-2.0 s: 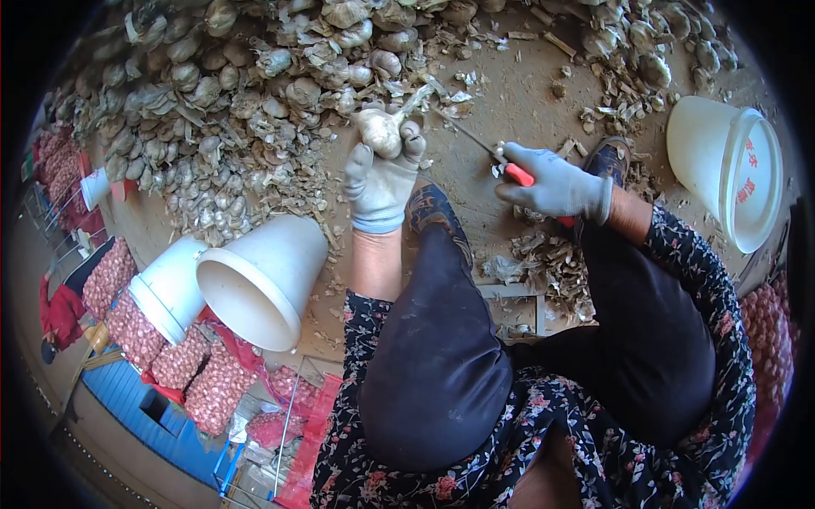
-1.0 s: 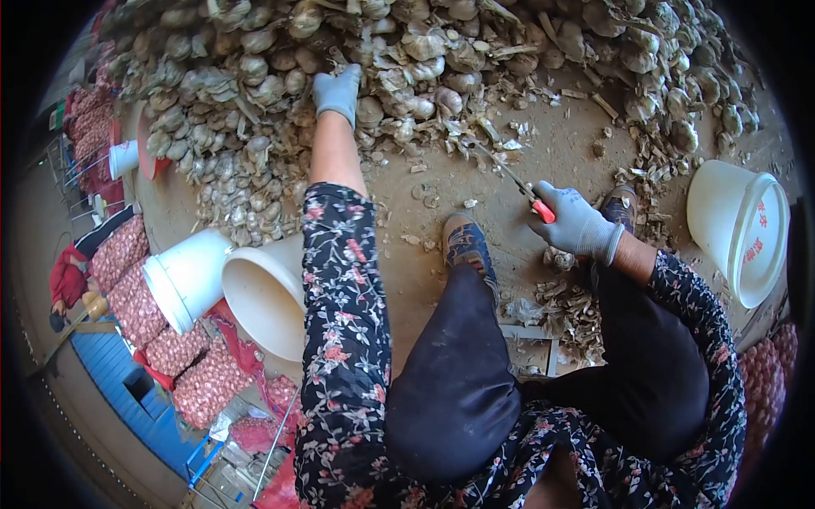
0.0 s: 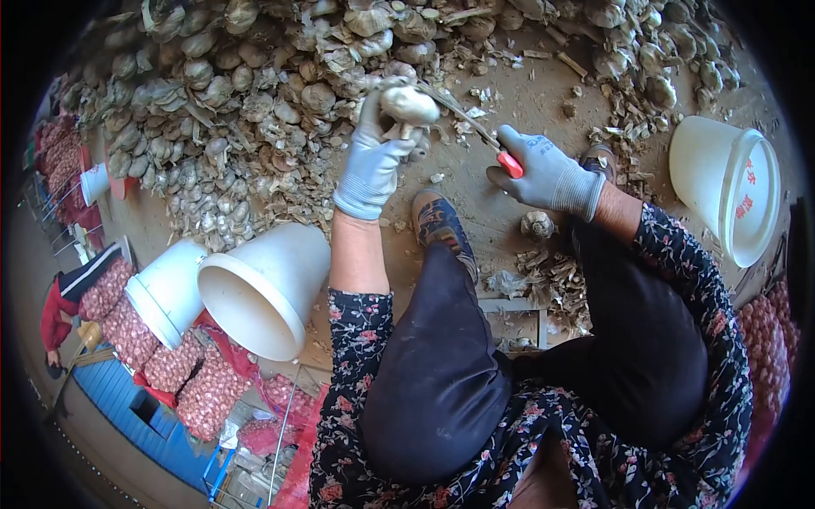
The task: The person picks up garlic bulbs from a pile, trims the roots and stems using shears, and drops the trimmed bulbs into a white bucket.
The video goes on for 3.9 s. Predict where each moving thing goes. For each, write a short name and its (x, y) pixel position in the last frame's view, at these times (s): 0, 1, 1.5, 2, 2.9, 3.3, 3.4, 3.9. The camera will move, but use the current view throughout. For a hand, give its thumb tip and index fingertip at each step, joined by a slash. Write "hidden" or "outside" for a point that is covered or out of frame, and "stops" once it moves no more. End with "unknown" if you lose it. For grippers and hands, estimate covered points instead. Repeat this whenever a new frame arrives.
red-handled shears: (494, 145) (485, 151) (505, 156) (487, 154) (473, 137) (476, 153) (474, 144) (509, 144)
garlic bulb: (407, 106) (409, 152) hidden hidden hidden hidden hidden hidden
garlic bulb: (317, 98) (317, 98) (317, 98) (333, 140) (387, 146) (398, 163) (402, 163) hidden
left hand: (412, 140)/(393, 80) (431, 178)/(415, 127) (249, 245)/(216, 230) (351, 147)/(330, 122) (417, 164)/(371, 120) (422, 180)/(391, 145) (422, 181)/(396, 146) (250, 277)/(211, 272)
right hand: (497, 173)/(507, 151) (501, 179)/(511, 161) (518, 180)/(529, 164) (500, 183)/(506, 163) (496, 153)/(491, 110) (501, 170)/(501, 139) (501, 170)/(507, 144) (525, 168)/(534, 153)

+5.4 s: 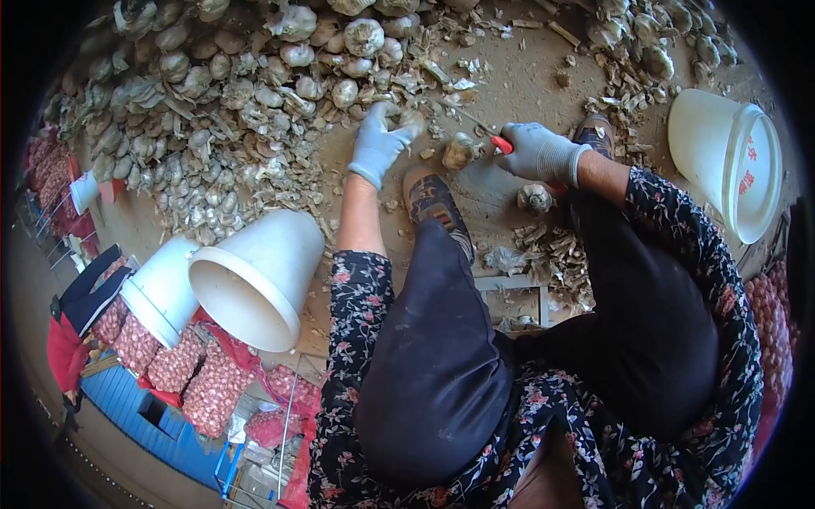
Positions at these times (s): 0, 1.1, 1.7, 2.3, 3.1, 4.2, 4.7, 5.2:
red-handled shears: (488, 134) (484, 131) (508, 139) (475, 140) (533, 144) (527, 125) (504, 129) (505, 123)
garlic bulb: (409, 122) (426, 139) (379, 135) (387, 170) hidden hidden hidden hidden
brownish garlic bulb: (457, 153) (457, 153) (457, 153) (457, 153) (462, 146) (448, 109) (438, 125) (436, 124)
left hand: (410, 129)/(395, 116) (436, 148)/(410, 114) (387, 151)/(375, 121) (380, 198)/(366, 144) (439, 167)/(432, 145) (455, 134)/(430, 84) (463, 156)/(415, 93) (461, 149)/(414, 98)
right hand: (500, 161)/(510, 146) (506, 149)/(511, 129) (520, 160)/(527, 143) (501, 161)/(508, 143) (550, 164)/(556, 147) (543, 154)/(549, 129) (525, 155)/(528, 129) (525, 152)/(534, 129)

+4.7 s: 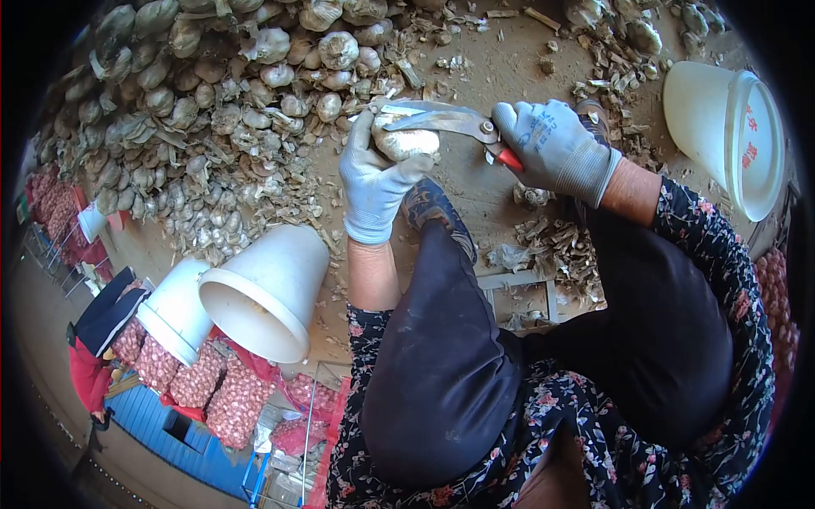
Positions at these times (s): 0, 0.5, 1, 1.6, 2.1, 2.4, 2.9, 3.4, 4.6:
red-handled shears: (485, 127) (486, 121) (478, 122) (463, 137) (570, 200) (548, 161) (529, 119) (435, 115) (425, 126)
brownish garlic bulb: (406, 136) (406, 134) (407, 137) (389, 143) hidden hidden hidden hidden hidden
garlic bulb: (532, 193) (532, 193) (532, 193) (532, 193) (532, 193) (493, 167) (386, 145) (324, 144) (297, 143)
left hand: (437, 163)/(387, 103) (438, 155)/(388, 108) (432, 142)/(386, 113) (345, 130)/(397, 119) (284, 252)/(266, 246) (476, 184)/(490, 146) (408, 157)/(384, 119) (364, 166)/(334, 100) (320, 172)/(289, 114)
right hand: (510, 152)/(510, 124) (511, 149)/(517, 123) (506, 141)/(513, 122) (485, 156)/(488, 130) (593, 195)/(591, 184) (571, 162)/(570, 150) (552, 141)/(552, 119) (463, 138)/(450, 79) (445, 159)/(442, 110)

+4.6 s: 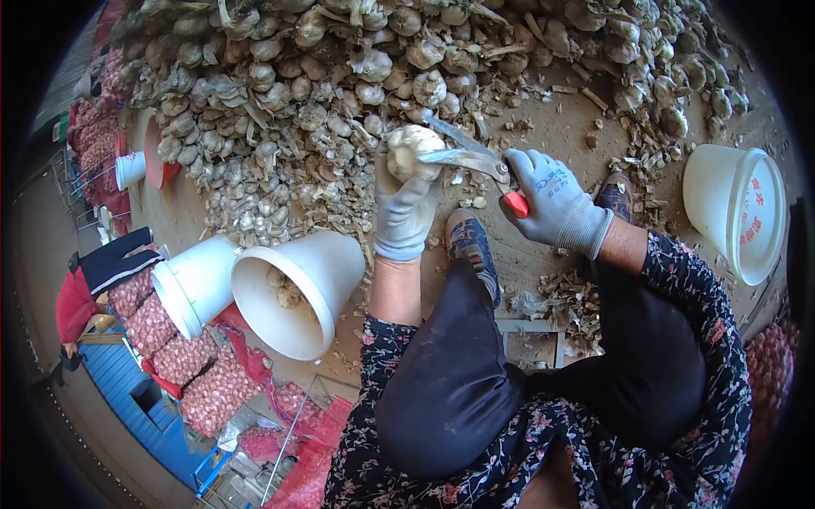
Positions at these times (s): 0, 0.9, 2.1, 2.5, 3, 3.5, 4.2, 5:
red-handled shears: (499, 169) (500, 190) (524, 117) (499, 109) (493, 125) (501, 140) (502, 134) (528, 178)
garlic bulb: (414, 151) (314, 238) hidden hidden hidden hidden hidden hidden
large garlic bulb: (372, 65) (372, 65) (359, 51) (391, 88) (402, 120) (425, 131) (443, 143) (293, 229)
left hand: (422, 180)/(400, 128) (324, 257)/(298, 219) (360, 57)/(350, 37) (407, 108)/(390, 58) (443, 134)/(395, 86) (457, 141)/(418, 93) (470, 158)/(447, 113) (302, 234)/(295, 211)
right hand: (509, 198)/(514, 160) (508, 218)/(519, 200) (526, 146)/(539, 133) (509, 136)/(520, 110) (505, 146)/(512, 106) (516, 161)/(522, 141) (506, 158)/(514, 144) (526, 187)/(536, 178)

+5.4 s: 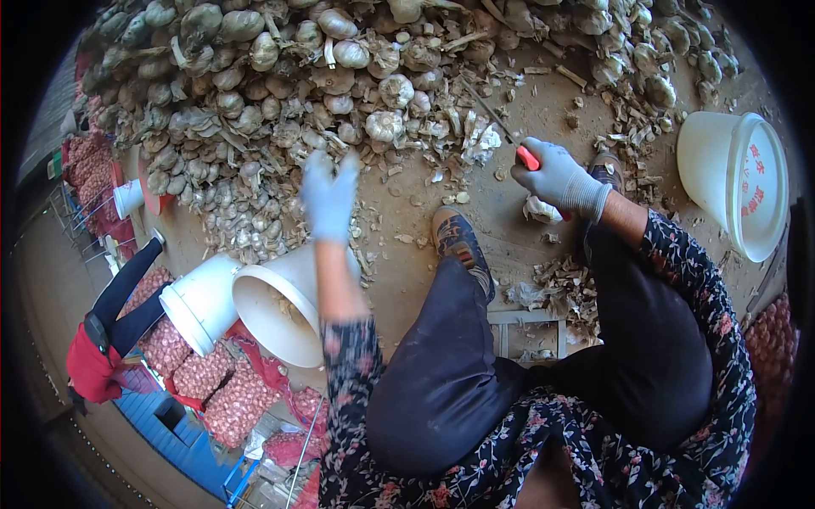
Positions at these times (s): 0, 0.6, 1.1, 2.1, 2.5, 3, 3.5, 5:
red-handled shears: (513, 144) (486, 158) (496, 172) (503, 183) (525, 185) (527, 180) (485, 190) (515, 170)
garlic bulb: (383, 126) (412, 154) (417, 162) (429, 164) (444, 180) (424, 175) (421, 190) (450, 168)
left hand: (352, 162)/(318, 154) (441, 172)/(401, 132) (439, 178)/(409, 143) (449, 183)/(436, 157) (458, 195)/(446, 164) (410, 194)/(429, 154) (387, 185)/(416, 168) (471, 178)/(451, 157)
right hand: (515, 172)/(526, 163) (507, 180)/(506, 141) (515, 194)/(516, 166) (524, 208)/(526, 186) (538, 205)/(539, 182) (529, 214)/(537, 200) (503, 228)/(505, 205) (528, 191)/(533, 163)

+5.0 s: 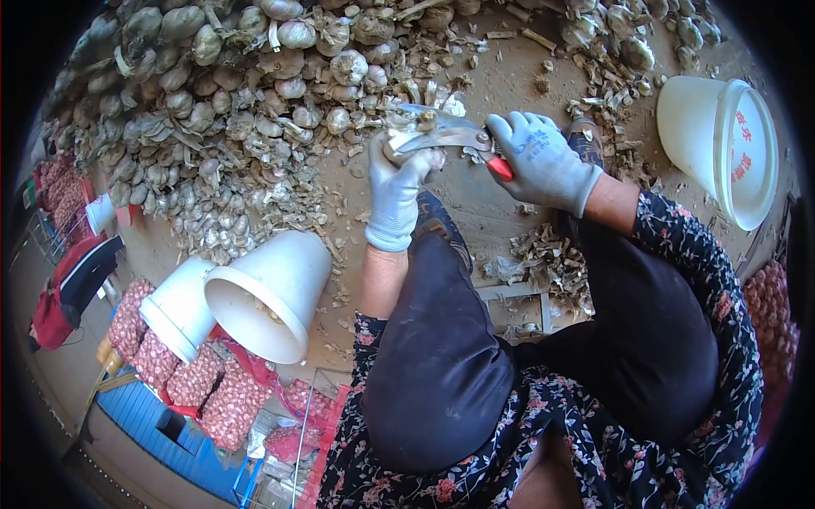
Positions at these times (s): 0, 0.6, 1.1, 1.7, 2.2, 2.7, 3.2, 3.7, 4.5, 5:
red-handled shears: (480, 139) (460, 141) (462, 125) (460, 154) (477, 164) (483, 165) (488, 171) (496, 168) (484, 174) (501, 165)
garlic bulb: (406, 143) (360, 149) (372, 139) (386, 162) (396, 166) (405, 166) (408, 169) (411, 179) (429, 190) hidden
left hand: (431, 151)/(408, 131) (388, 162)/(370, 129) (400, 150)/(350, 115) (404, 177)/(386, 135) (415, 191)/(392, 141) (429, 185)/(404, 140) (431, 185)/(392, 141) (420, 199)/(424, 164) (441, 210)/(440, 171) (246, 314)/(217, 316)
right hand: (496, 161)/(500, 130) (476, 159)/(481, 133) (485, 147)/(484, 109) (481, 172)/(476, 134) (498, 184)/(491, 142) (507, 184)/(502, 148) (512, 190)/(506, 156) (518, 192)/(522, 171) (506, 189)/(497, 159) (513, 185)/(517, 171)

